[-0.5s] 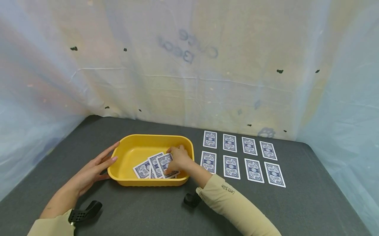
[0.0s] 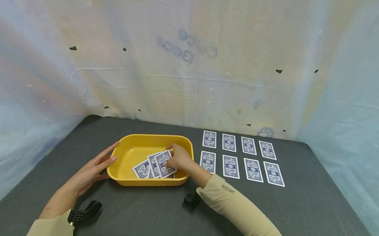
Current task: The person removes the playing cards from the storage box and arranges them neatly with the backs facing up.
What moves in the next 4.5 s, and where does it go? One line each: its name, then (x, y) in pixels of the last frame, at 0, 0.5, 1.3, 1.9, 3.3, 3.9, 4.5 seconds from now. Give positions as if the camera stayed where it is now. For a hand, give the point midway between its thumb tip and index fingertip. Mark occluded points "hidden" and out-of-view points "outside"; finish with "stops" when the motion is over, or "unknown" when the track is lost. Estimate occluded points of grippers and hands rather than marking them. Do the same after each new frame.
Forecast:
blue-backed playing card: (166, 164) (163, 154) (172, 151) (183, 159) (203, 187) (206, 192) (206, 193)
right hand: (163, 158) (163, 147) (173, 144) (184, 152) (203, 178) (206, 185) (207, 188)

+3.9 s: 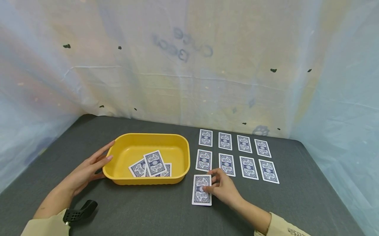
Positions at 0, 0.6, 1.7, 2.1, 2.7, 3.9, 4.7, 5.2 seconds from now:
right hand: (203, 183) (203, 186) (188, 157) (174, 150) (157, 149) (151, 162) (154, 160) (154, 156)

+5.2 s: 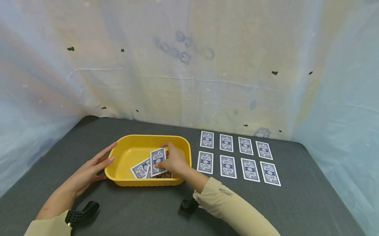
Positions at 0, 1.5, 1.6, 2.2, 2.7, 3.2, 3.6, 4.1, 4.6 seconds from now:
blue-backed playing card: (159, 162) (181, 152) (183, 152) (194, 156) (206, 162) (215, 170) (221, 178) (227, 187) (230, 193)
right hand: (155, 157) (179, 147) (182, 147) (193, 150) (204, 156) (213, 164) (219, 171) (225, 180) (228, 186)

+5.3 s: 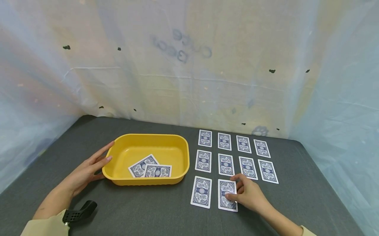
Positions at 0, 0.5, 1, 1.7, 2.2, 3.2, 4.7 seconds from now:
right hand: (226, 190) (226, 191) (220, 182) (197, 159) (177, 151) (149, 159) (154, 160)

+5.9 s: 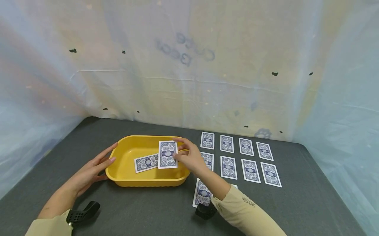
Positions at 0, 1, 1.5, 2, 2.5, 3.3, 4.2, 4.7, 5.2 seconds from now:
blue-backed playing card: (168, 155) (189, 163) (199, 165) (210, 168) (224, 171) (242, 179) (254, 195) (255, 201) (255, 202)
right hand: (170, 149) (192, 157) (201, 160) (212, 162) (227, 166) (245, 174) (255, 189) (254, 194) (254, 196)

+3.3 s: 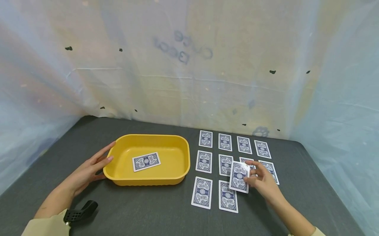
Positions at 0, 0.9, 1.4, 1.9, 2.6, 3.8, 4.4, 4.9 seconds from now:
blue-backed playing card: (240, 177) (252, 193) (253, 198) (253, 200) (252, 197) stops
right hand: (243, 172) (253, 186) (252, 192) (252, 194) (239, 181) (201, 163) (180, 158) (162, 155)

